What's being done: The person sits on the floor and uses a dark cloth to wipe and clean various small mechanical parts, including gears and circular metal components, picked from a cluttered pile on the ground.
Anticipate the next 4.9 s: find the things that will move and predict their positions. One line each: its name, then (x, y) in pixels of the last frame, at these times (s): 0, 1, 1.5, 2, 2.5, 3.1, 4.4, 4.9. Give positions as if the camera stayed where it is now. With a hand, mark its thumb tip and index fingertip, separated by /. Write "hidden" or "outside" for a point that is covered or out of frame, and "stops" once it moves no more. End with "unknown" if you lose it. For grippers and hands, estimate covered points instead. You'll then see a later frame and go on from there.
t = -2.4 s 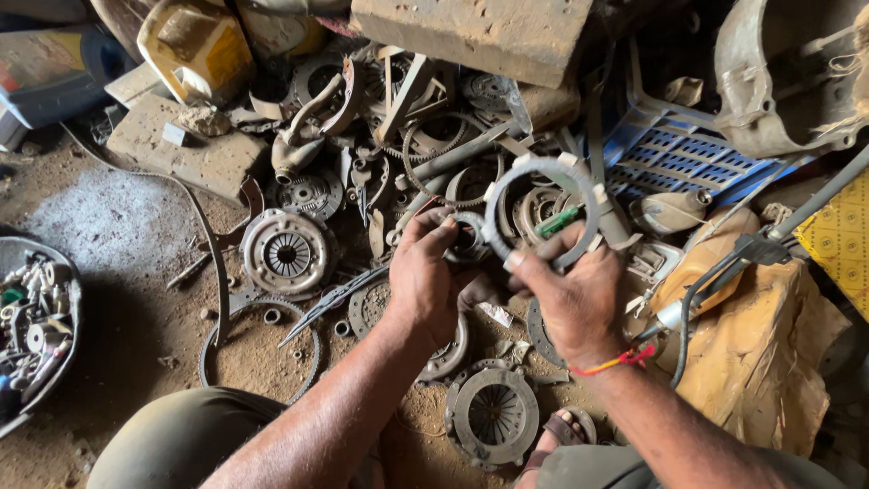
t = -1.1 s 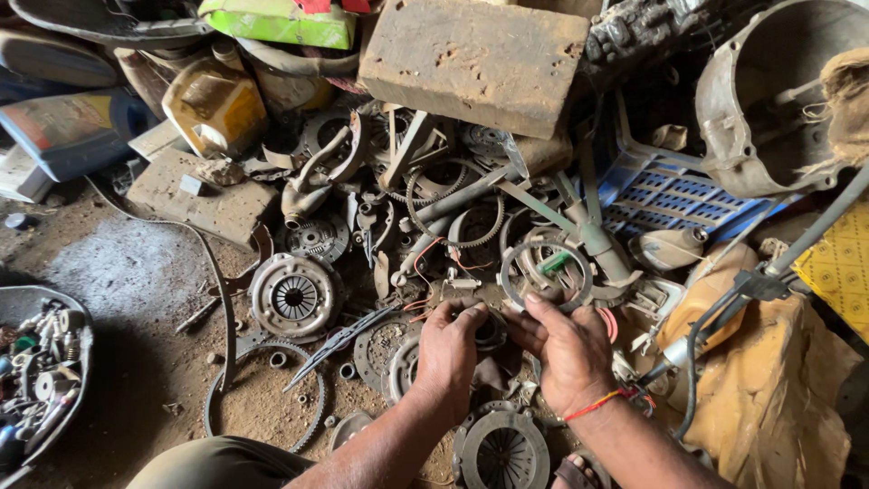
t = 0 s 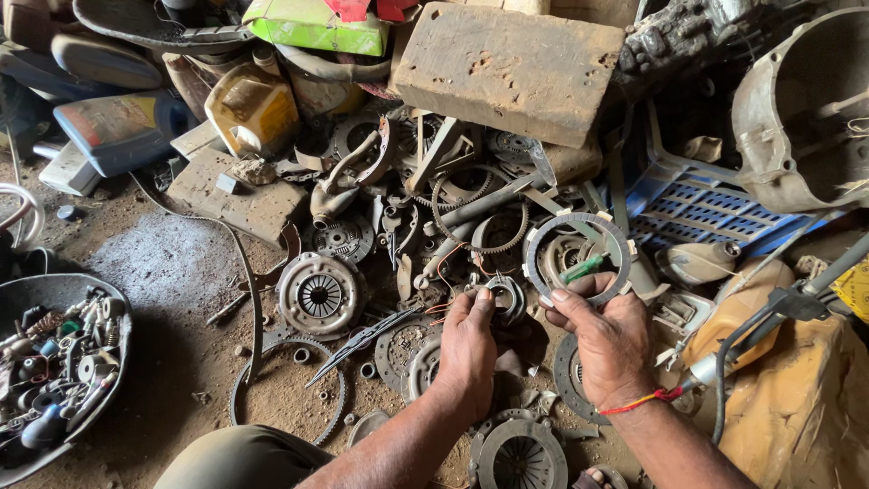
tabbed metal clutch ring: (578, 259) (567, 266) (560, 273) (562, 277) (542, 287) (574, 264) (572, 253) (612, 240)
small round metal bearing: (502, 300) (502, 298) (491, 292) (490, 295) (475, 286) (496, 288) (513, 297) (513, 291)
dark cloth rag: (508, 363) (514, 355) (508, 356) (509, 351) (499, 336) (511, 335) (526, 326) (518, 343)
left hand: (482, 288)/(495, 295) (480, 288)/(493, 294) (476, 287)/(489, 290) (471, 285)/(484, 294) (460, 277)/(476, 287) (488, 279)/(496, 288) (517, 288)/(506, 284) (508, 280)/(506, 281)
right hand: (561, 293)/(570, 289) (547, 300)/(557, 301) (542, 305)/(552, 305) (541, 311)/(553, 310) (529, 320)/(540, 319) (552, 298)/(566, 300) (554, 288)/(572, 280) (587, 275)/(599, 270)

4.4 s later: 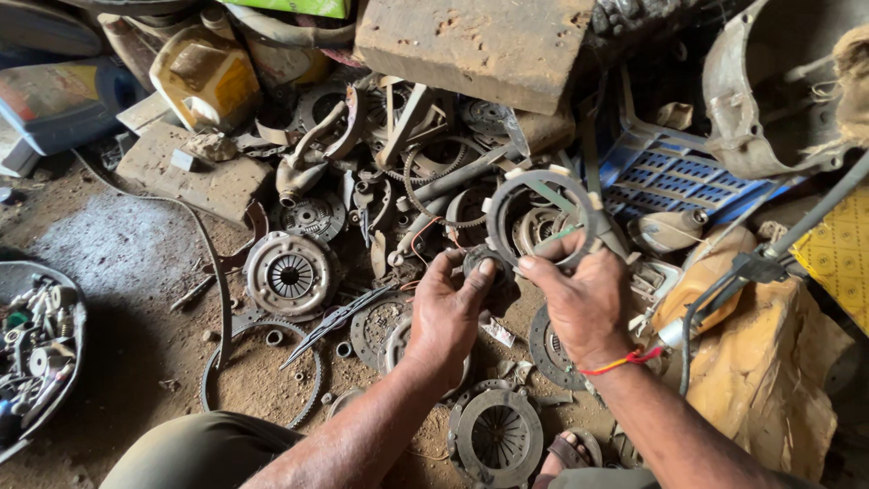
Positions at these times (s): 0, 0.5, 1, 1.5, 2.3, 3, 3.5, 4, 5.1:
tabbed metal clutch ring: (542, 221) (582, 207) hidden hidden hidden hidden hidden hidden hidden
small round metal bearing: (483, 269) (483, 263) (467, 250) (474, 256) (498, 282) (482, 257) (476, 259) (510, 255) (536, 255)
dark cloth rag: (497, 297) (489, 315) (482, 305) (538, 255) (530, 271) (488, 348) (524, 291) (505, 305) (510, 290)
left hand: (487, 260)/(476, 256) (477, 252)/(477, 253) (456, 237)/(462, 241) (464, 237)/(475, 241) (511, 271)/(495, 260) (484, 247)/(481, 242) (456, 237)/(478, 236) (501, 278)/(498, 229) (545, 302)/(509, 222)
right hand: (524, 258)/(542, 249) (557, 243)/(569, 239) (485, 309)/(473, 294) (573, 242)/(570, 235) (528, 270)/(530, 268) (475, 340)/(482, 339) (531, 270)/(523, 250) (540, 266)/(533, 247) (573, 238)/(537, 233)

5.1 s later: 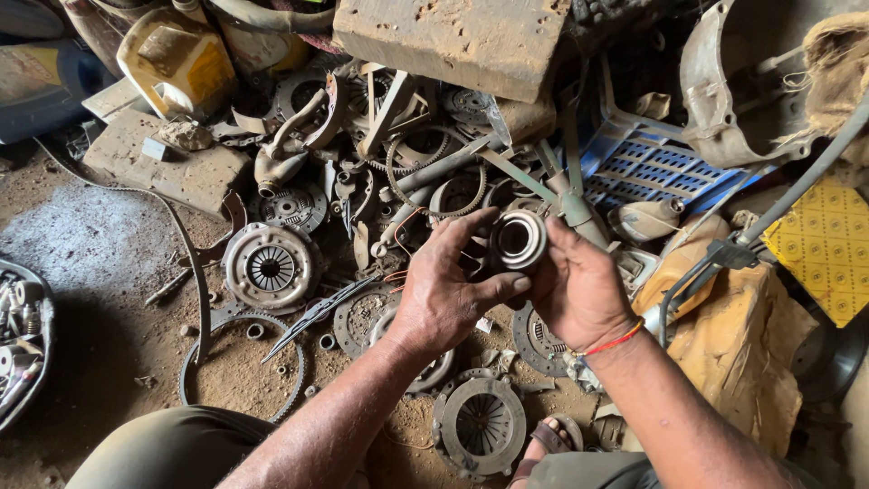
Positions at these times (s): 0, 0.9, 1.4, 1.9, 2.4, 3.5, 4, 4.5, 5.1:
small round metal bearing: (517, 240) (508, 242) (497, 249) (494, 258) (495, 259) (486, 278) (477, 255) (487, 239) (481, 230)
dark cloth rag: (492, 276) (477, 267) (499, 289) (494, 295) (498, 300) (485, 321) (479, 319) (503, 295) (496, 287)
left hand: (526, 287)/(491, 208) (517, 271)/(492, 212) (502, 264)/(487, 224) (498, 267)/(481, 240) (502, 277)/(491, 233) (449, 253)/(483, 268) (447, 228)/(478, 247) (486, 273)/(472, 217) (484, 263)/(464, 205)
right hand: (554, 223)/(519, 219) (542, 237)/(517, 211) (529, 241)/(507, 229) (518, 245)/(502, 245) (522, 244)/(504, 250) (504, 241)/(486, 241) (499, 279)/(493, 225) (496, 264)/(499, 213) (525, 248)/(513, 214)

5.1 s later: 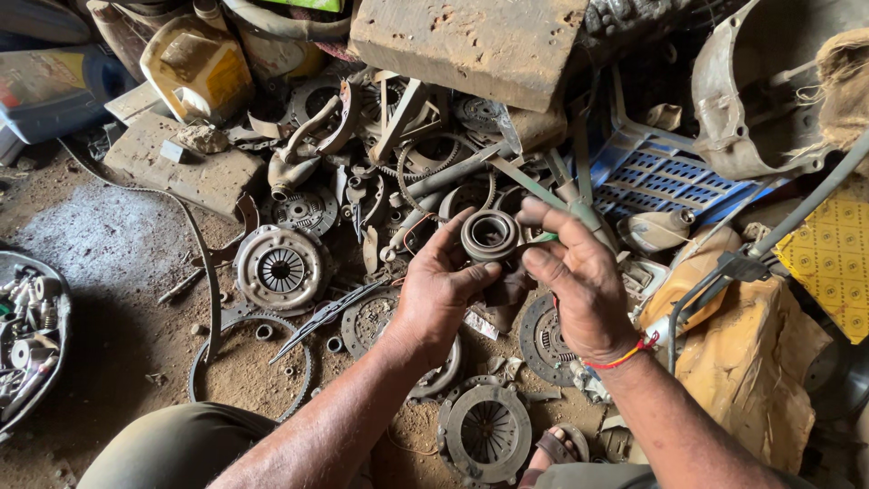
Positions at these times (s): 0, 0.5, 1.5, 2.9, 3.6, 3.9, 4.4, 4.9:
small round metal bearing: (490, 236) (488, 240) (485, 240) (504, 279) (498, 279) stops
dark cloth rag: (504, 293) (499, 297) (500, 299) (487, 292) stops
left hand: (493, 270)/(474, 212) (492, 271)/(474, 213) (493, 271)/(473, 216) (487, 300)/(485, 249) (493, 302)/(487, 246) (494, 304)/(486, 250) (490, 302)/(485, 249) (488, 301)/(486, 249)
right hand: (534, 255)/(522, 222) (536, 268)/(519, 231) (539, 262)/(522, 245) (503, 292)/(506, 254) (513, 297)/(503, 252) (503, 286)/(524, 231) (510, 290)/(512, 231) (510, 293)/(496, 235)

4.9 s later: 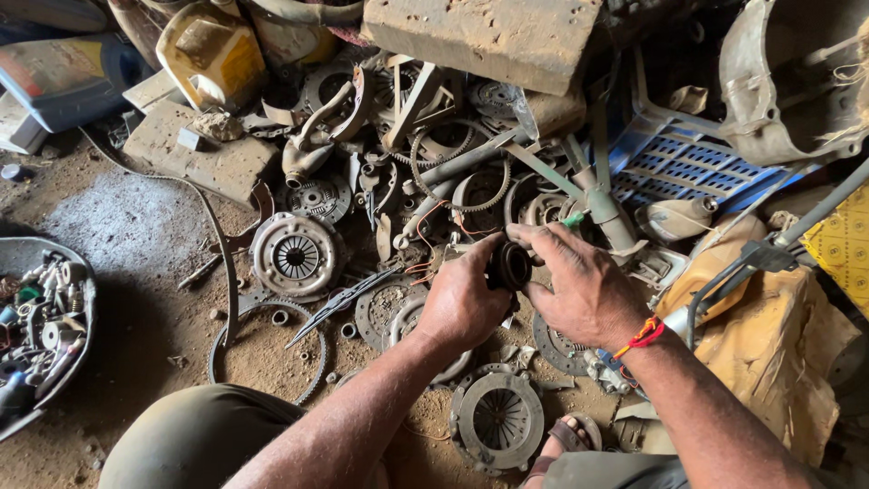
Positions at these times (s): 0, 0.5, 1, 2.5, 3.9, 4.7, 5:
small round metal bearing: (509, 265) (510, 267) (510, 265) (516, 264) (541, 237) (549, 271) (562, 263)
dark cloth rag: (497, 283) (496, 284) (497, 283) (519, 279) (523, 267) (483, 244) (525, 219)
left hand: (503, 288)/(501, 236) (504, 292)/(499, 238) (506, 291)/(500, 238) (511, 262)/(517, 230) (529, 250)/(533, 231) (453, 208)/(467, 187) (451, 218)/(441, 196)
right hand: (526, 281)/(512, 222) (524, 286)/(514, 226) (520, 281)/(527, 221) (542, 236)/(507, 249) (572, 221)/(544, 213) (518, 259)/(500, 249) (629, 206)/(626, 199)

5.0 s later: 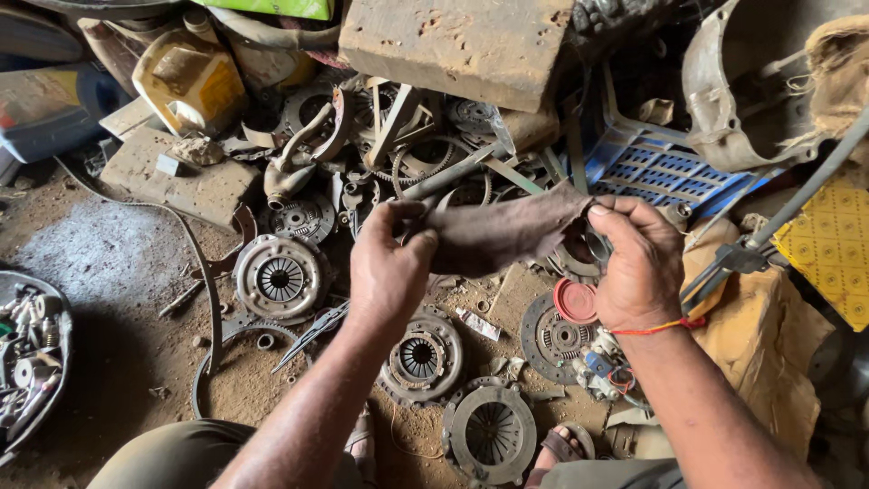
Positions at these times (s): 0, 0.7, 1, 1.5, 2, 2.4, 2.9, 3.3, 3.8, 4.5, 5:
small round metal bearing: (537, 274) (567, 253) (584, 240) (540, 268) (515, 249) (515, 279) (501, 266) (517, 276) (525, 284) (507, 275) (504, 274)
dark cloth rag: (500, 232) (513, 272) (500, 257) (505, 270) (487, 303) (495, 298) (476, 299) (494, 313) (478, 339) (467, 338) (479, 330)
left hand: (427, 235)/(416, 214) (499, 278)/(498, 282) (472, 241)/(477, 254) (537, 314)/(537, 290) (478, 269)/(471, 210) (524, 302)/(483, 213) (467, 238)/(465, 215) (512, 273)/(476, 211) (504, 273)/(467, 201) (487, 242)/(457, 199) (481, 243)/(454, 207)
right hand: (598, 216)/(595, 209) (527, 248)/(532, 253) (552, 235)/(564, 231) (564, 214)/(540, 215) (530, 260)/(505, 219) (516, 282)/(504, 249) (502, 297)/(503, 253) (527, 242)/(501, 264) (529, 261)/(502, 261) (513, 252)/(493, 235) (517, 255)/(498, 246)

